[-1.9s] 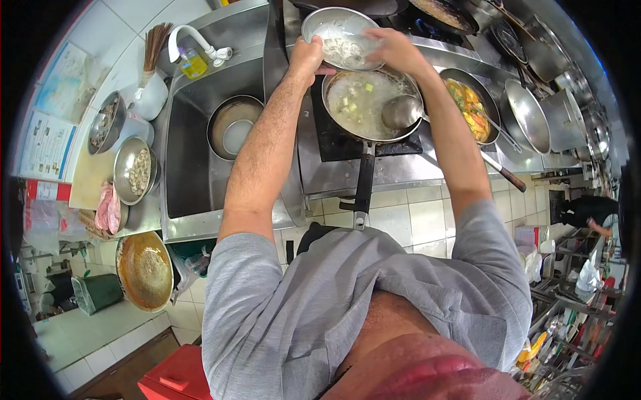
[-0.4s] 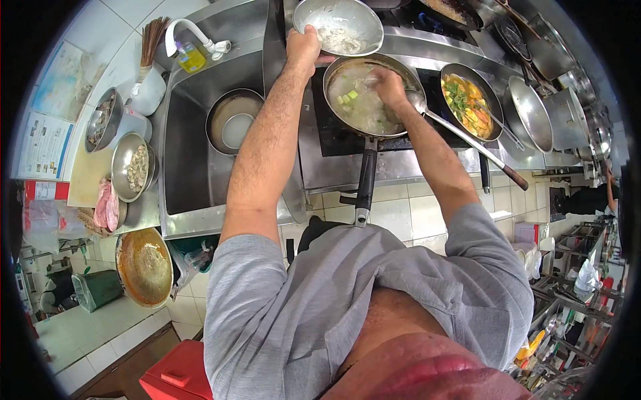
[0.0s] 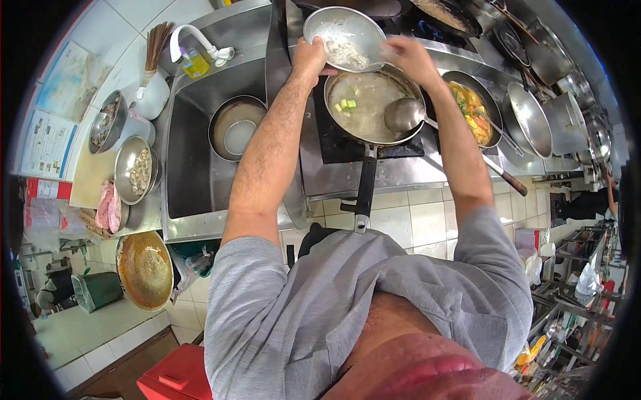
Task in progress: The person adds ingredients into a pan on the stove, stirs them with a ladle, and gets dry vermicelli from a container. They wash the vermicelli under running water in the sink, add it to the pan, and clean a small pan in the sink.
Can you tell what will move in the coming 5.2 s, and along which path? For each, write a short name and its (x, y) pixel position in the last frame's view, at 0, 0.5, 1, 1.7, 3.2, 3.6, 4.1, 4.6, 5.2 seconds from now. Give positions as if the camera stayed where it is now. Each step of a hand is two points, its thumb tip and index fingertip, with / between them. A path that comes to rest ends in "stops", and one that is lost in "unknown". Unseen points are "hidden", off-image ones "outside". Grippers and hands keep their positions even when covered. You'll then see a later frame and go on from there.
small steel bowl: (345, 39) (359, 52) (358, 59) (364, 66) (362, 62) (342, 44) (241, 58) (233, 142) (237, 136)
flour-coated food pieces: (346, 53) (348, 62) (350, 73) (353, 78) (353, 88) hidden hidden hidden hidden
left hand: (318, 37)/(319, 39) (330, 49)/(329, 53) (333, 52)/(326, 50) (340, 54)/(331, 48) (340, 50)/(330, 41) (314, 44)/(308, 42) (213, 83)/(222, 80) (217, 153)/(219, 153) (223, 59)/(224, 45)
right hand: (384, 55)/(382, 45) (362, 89)/(344, 78) (378, 95)/(368, 88) (365, 95)/(355, 90) (366, 95)/(352, 87) (367, 99)/(363, 94) (374, 96)/(371, 93) (224, 53)/(225, 44) (223, 105)/(223, 102)

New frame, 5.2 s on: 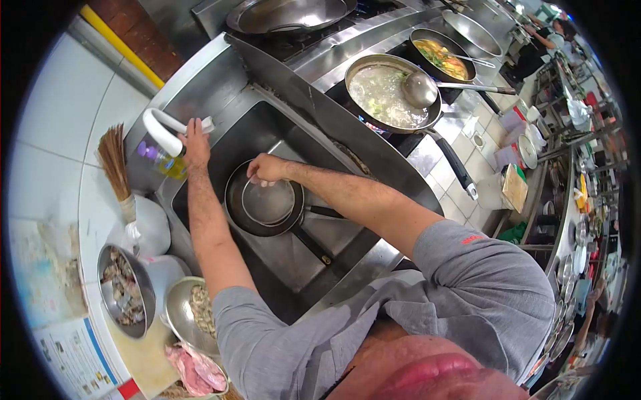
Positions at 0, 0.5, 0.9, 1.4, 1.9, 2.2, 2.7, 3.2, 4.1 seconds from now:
long-handled steel ladle: (456, 86) (456, 86) (456, 86) (456, 86) (456, 86) (445, 85) (456, 104) (448, 90) (458, 97)
left hand: (206, 135)/(198, 119) (211, 130)/(199, 119) (212, 134)/(202, 120) (214, 153)/(214, 151) (265, 211)/(263, 207) (322, 245)/(319, 243) (345, 241)/(336, 242) (343, 252)/(332, 251) (349, 237)/(337, 236)
right hand: (255, 179)/(250, 177) (224, 172)/(223, 168) (222, 167)/(221, 164) (223, 171)/(225, 168) (453, 62)/(444, 53) (500, 98)/(492, 88) (508, 121)/(507, 114) (496, 127)/(494, 112) (498, 138)/(496, 122)

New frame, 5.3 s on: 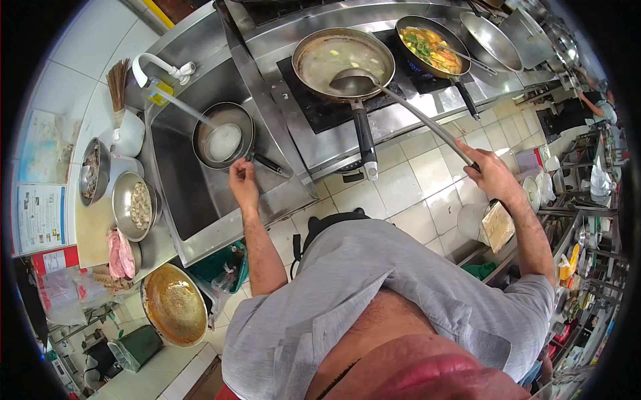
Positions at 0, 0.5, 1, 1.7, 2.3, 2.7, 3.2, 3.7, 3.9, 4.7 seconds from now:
long-handled steel ladle: (416, 112) (393, 83) (372, 116) (317, 78) (188, 145) (180, 136) (149, 106) (307, 105) (364, 94) (344, 102)
left hand: (249, 162)/(244, 160) (241, 156)/(236, 153) (192, 125)/(186, 123) (178, 91)/(182, 90) (174, 95)/(176, 92) (176, 94)/(181, 88) (182, 98)/(183, 95) (196, 104)/(196, 102) (196, 99)/(196, 97) (199, 71)/(198, 75)
right hand: (471, 171)/(458, 140) (429, 127)/(418, 101) (391, 151)/(392, 135) (313, 157)/(340, 112) (190, 157)/(195, 157) (191, 143)/(196, 149) (189, 89)/(160, 116) (326, 149)/(336, 130) (370, 153)/(383, 124) (356, 171)/(369, 136)

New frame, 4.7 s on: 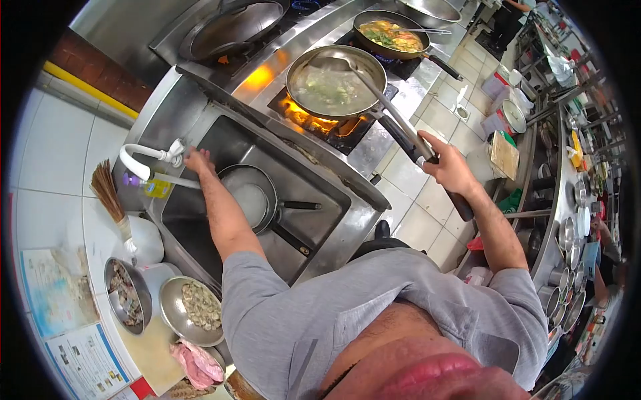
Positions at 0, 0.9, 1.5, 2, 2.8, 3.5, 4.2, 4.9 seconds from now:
long-handled steel ladle: (393, 112) (255, 207) (256, 180) (353, 106) (405, 106) (489, 124) hidden hidden
left hand: (193, 144)/(191, 149) (184, 177)/(183, 174) (178, 182)/(176, 179) (185, 141)/(189, 144) (174, 141)/(182, 144) (519, 114)/(504, 89) (520, 75)/(516, 71) (479, 74)/(477, 72)
right hand: (428, 167)/(420, 134) (291, 218)/(283, 197) (346, 144)/(345, 156) (392, 147)/(387, 124) (444, 146)/(425, 122) (508, 144)/(506, 125) (534, 181)/(534, 184) (564, 148)/(571, 154)

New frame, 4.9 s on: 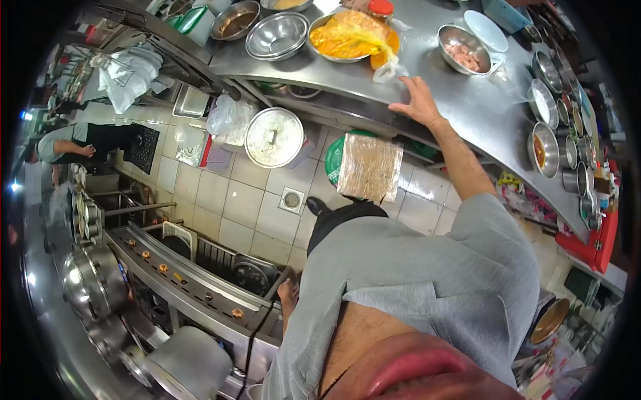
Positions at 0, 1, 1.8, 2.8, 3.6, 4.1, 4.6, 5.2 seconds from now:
translucent plastic storage bin: hidden hidden hidden (308, 113) (304, 133) stops
left hand: (289, 276)/(290, 280) (244, 256)/(245, 260) (282, 161)/(282, 164) (301, 106)/(307, 111) (299, 147)/(300, 149) (281, 175)/(275, 176) (302, 156)/(298, 153) (308, 152)/(305, 151)
right hand: (393, 105)/(401, 80) (392, 111)/(388, 81) (377, 116)/(381, 98) (313, 115)/(319, 107) (317, 129)/(311, 127) (316, 124)/(320, 122) (322, 118)/(330, 115) (309, 128)/(317, 125)

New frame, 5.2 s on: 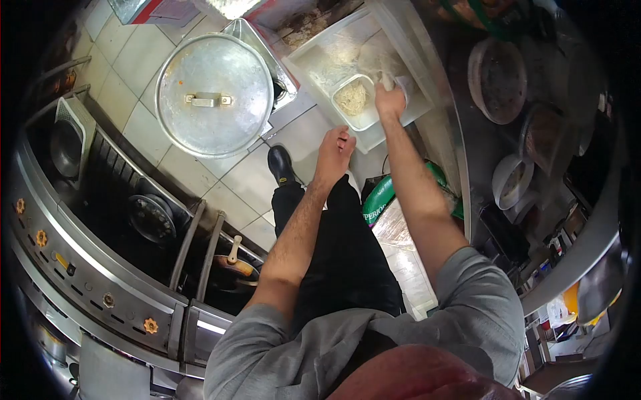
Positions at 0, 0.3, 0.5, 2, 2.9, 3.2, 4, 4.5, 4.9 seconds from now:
bundle of dry vermicelli: (387, 83) (385, 106) (388, 115) (360, 101) (355, 102) (351, 101) (370, 83) (366, 84) (364, 84)
left hand: (353, 141)/(347, 129) (359, 110)/(358, 112) (376, 117)/(379, 120) (353, 101)/(351, 97) (353, 120)/(346, 115) (347, 117)/(347, 110) (369, 117)/(352, 101) (357, 111)/(347, 98) (355, 116)/(351, 102)
right hand: (378, 84)/(390, 88) (387, 129)/(380, 127) (394, 148)/(382, 142) (373, 117)/(372, 111) (361, 125)/(362, 112) (361, 127)/(360, 114) (371, 110)/(368, 97) (369, 115)/(373, 93) (370, 115)/(371, 81)

